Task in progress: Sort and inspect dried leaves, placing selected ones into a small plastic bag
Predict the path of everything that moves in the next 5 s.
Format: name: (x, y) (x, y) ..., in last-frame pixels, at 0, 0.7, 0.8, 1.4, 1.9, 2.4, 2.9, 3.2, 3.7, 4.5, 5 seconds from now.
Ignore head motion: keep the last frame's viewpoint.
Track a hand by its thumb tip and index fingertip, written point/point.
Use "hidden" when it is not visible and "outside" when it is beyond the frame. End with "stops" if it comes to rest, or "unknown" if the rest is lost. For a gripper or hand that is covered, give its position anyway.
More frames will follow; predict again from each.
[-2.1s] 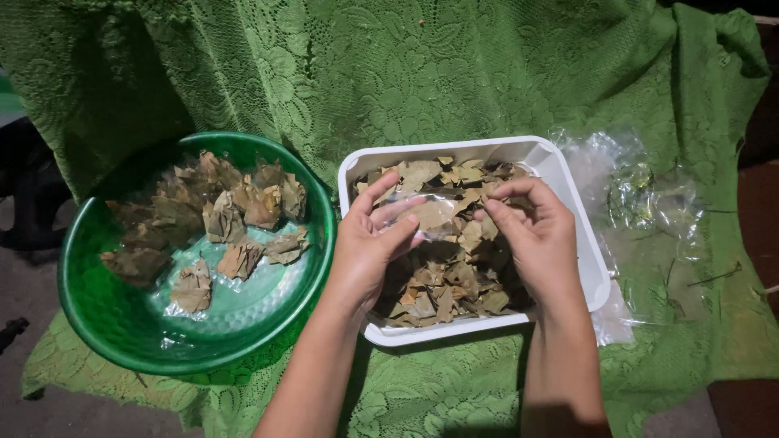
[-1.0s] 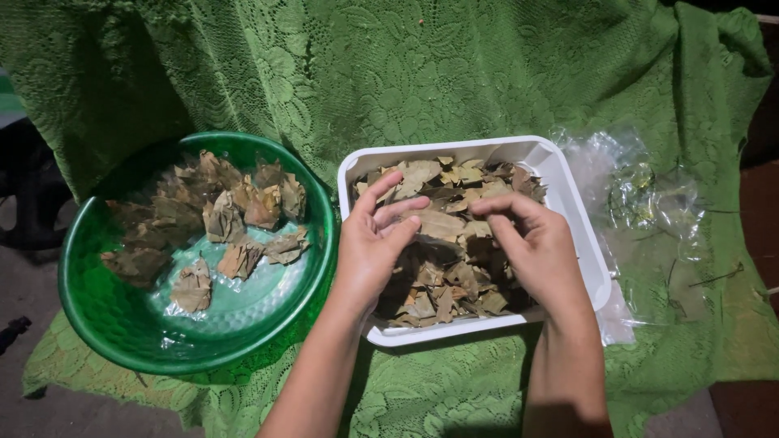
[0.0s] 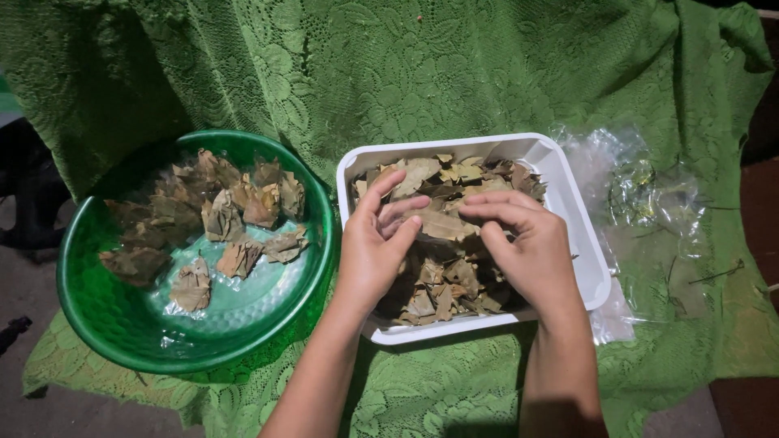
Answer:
small clear plastic bag with dried leaves: (438, 223) (436, 224) (436, 224) (439, 222) (436, 218) (439, 219) (440, 224) (439, 224) (445, 230) (451, 234) (447, 228)
left hand: (418, 222)/(403, 173) (417, 222)/(400, 173) (417, 222)/(398, 173) (421, 223)/(403, 171) (415, 220)/(398, 166) (425, 224)/(404, 170) (433, 234)/(416, 174) (431, 229)/(415, 175) (438, 242)/(421, 176) (429, 217)/(437, 212) (418, 205)/(427, 200)
right hand: (488, 225)/(459, 210) (499, 225)/(519, 190) (501, 222)/(521, 186) (500, 216)/(501, 181) (493, 224)/(501, 175) (476, 218)/(493, 172) (458, 225)/(463, 191) (459, 217)/(467, 196) (456, 225)/(465, 203) (457, 219)/(468, 212) (502, 192)/(485, 191)

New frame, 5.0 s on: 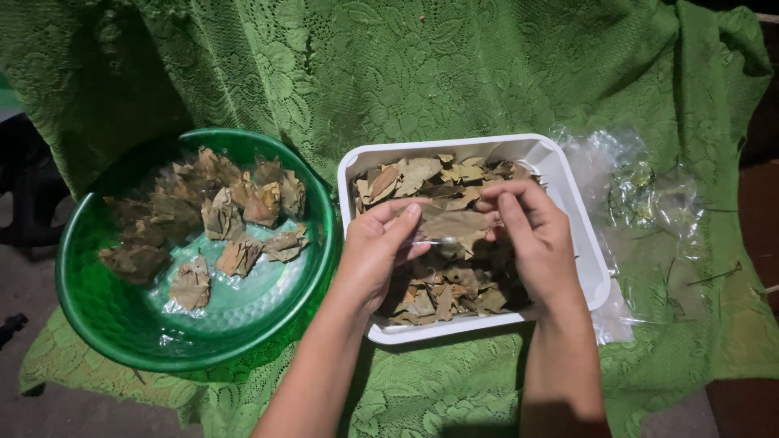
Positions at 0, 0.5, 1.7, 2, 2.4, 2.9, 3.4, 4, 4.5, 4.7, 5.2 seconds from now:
small clear plastic bag with dried leaves: (448, 227) (434, 215) (410, 200) (409, 200) (417, 206) (422, 209) stops
olive-green dried leaf: hidden hidden hidden hidden (479, 199) (481, 219) (488, 207) (488, 206) (490, 200) (480, 206) (472, 210)
left hand: (419, 204)/(428, 199) (413, 203)/(419, 194) (408, 204)/(398, 184) (409, 205)/(399, 180) (416, 207)/(408, 181) (416, 210)/(408, 184) (419, 215)/(413, 185) stops
right hand: (504, 192)/(487, 191) (460, 218)/(469, 211) (494, 204)/(491, 196) (445, 249)/(446, 240) (481, 211)/(505, 200) (491, 231)/(475, 202) (485, 215)/(490, 203) (478, 212)/(479, 197) (487, 208)/(497, 185) (481, 208)/(481, 199) (479, 210)/(489, 188)

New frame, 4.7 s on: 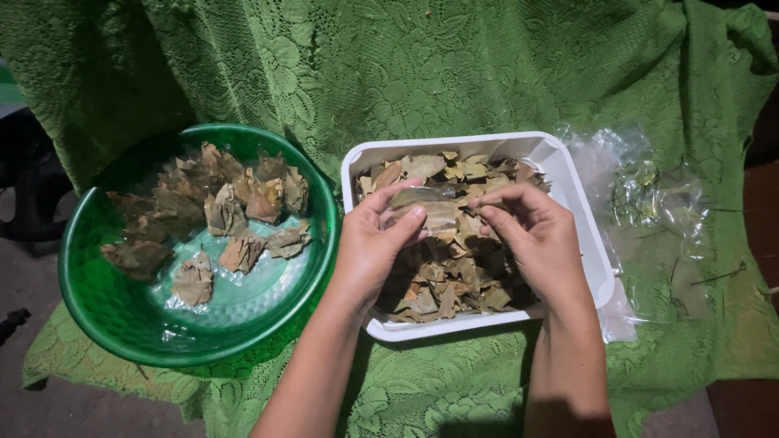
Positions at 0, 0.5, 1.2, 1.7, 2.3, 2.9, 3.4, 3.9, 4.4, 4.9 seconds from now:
small clear plastic bag with dried leaves: (427, 208) (431, 209) (438, 216) (440, 221) (442, 221) (440, 217) (433, 220) (445, 214) (443, 217) (441, 230)
olive-green dried leaf: (484, 204) (477, 209) (468, 218) (464, 222) hidden hidden hidden hidden hidden hidden
left hand: (424, 210)/(419, 181) (427, 211)/(419, 182) (435, 217)/(428, 187) (435, 220)/(430, 191) (439, 221)/(432, 190) (434, 219)/(426, 187) (440, 232)/(431, 189) (438, 222)/(437, 192) (453, 234)/(450, 200) (437, 210)/(446, 214)
right hand: (486, 206)/(485, 198) (483, 208)/(494, 186) (475, 212)/(479, 201) (473, 216)/(492, 209) (470, 213)/(488, 209) (469, 218)/(471, 201) (448, 225)/(469, 204) (458, 216)/(460, 205) (458, 201)/(465, 202) (439, 227)/(450, 218)

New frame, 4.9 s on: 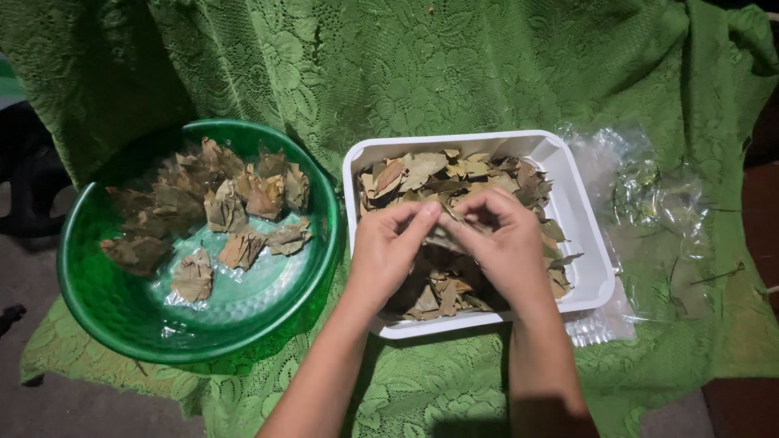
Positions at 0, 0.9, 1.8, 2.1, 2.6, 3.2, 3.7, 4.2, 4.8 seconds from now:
small clear plastic bag with dried leaves: (443, 227) (446, 220) (443, 221) (443, 217) (448, 215) (441, 204) stops
left hand: (440, 207)/(448, 212) (448, 222)/(441, 193) (439, 211)/(439, 205) (432, 207)/(431, 201) (433, 195)/(441, 202) (426, 202)/(422, 192) (426, 203)/(419, 190) stops
right hand: (441, 225)/(452, 215) (461, 205)/(469, 205) (460, 222)/(464, 207) (463, 206)/(457, 194) (472, 189)/(462, 189) (478, 202)/(478, 194) (495, 219)/(495, 197) (513, 204)/(517, 187) (464, 259)/(465, 253)

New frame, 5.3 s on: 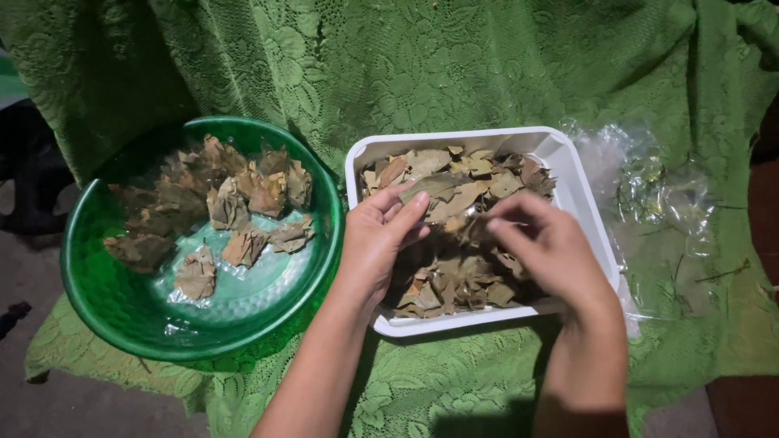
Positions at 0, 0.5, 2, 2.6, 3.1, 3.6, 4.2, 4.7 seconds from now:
small clear plastic bag with dried leaves: (442, 198) (442, 198) (463, 222) (463, 225) (466, 229) (468, 234) (465, 231) (466, 225)
small tan dried leaf: (483, 225) (514, 194) (497, 207) (490, 212) hidden hidden hidden hidden
left hand: (425, 199)/(420, 186) (425, 200)/(419, 186) (447, 216)/(444, 199) (448, 216)/(445, 199) (453, 220)/(451, 201) (462, 228)/(461, 204) (454, 223)/(451, 212) (450, 219)/(450, 207)
right hand: (488, 234)/(486, 221) (516, 198)/(535, 184) (506, 209)/(525, 188) (501, 212)/(521, 191) (495, 225)/(494, 199) (481, 226)/(495, 212) (478, 220)/(474, 205) (498, 198)/(478, 200)

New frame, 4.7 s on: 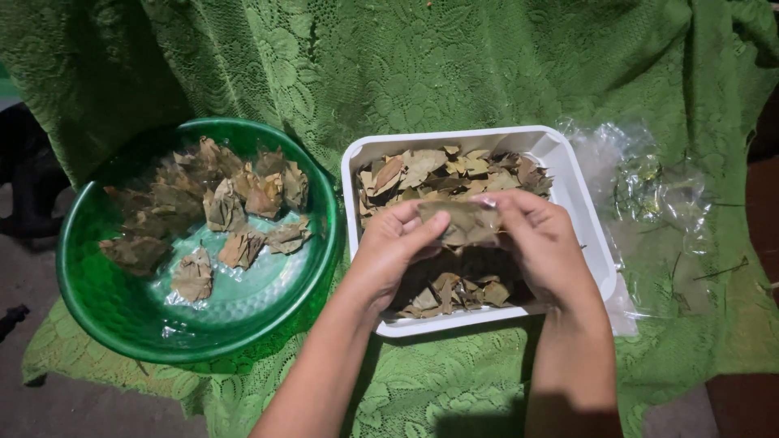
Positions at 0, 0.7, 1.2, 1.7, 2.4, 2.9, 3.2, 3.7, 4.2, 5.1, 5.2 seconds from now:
small clear plastic bag with dried leaves: (461, 224) (461, 233) (430, 222) (203, 224) (215, 244) stops
small empty clear plastic bag: hidden hidden hidden hidden hidden (690, 163) (514, 177) (458, 226) (460, 227) (449, 214) (451, 215)
left hand: (446, 217)/(445, 206) (453, 229)/(457, 215) (414, 215)/(418, 208) (182, 224)/(166, 203) (470, 248)/(468, 221) (447, 226)/(446, 204) (458, 207)/(454, 190) (440, 221)/(439, 218) (442, 209)/(438, 207) (424, 193)/(422, 201) (429, 193)/(430, 202)
right hand: (494, 196)/(473, 199) (462, 219)/(465, 209) (477, 206)/(476, 190) (484, 225)/(481, 212) (582, 186)/(607, 172) (693, 165)/(703, 153) (507, 201)/(513, 170) (470, 210)/(481, 182) (477, 206)/(479, 179) (496, 205)/(472, 204) (484, 212)/(463, 206)

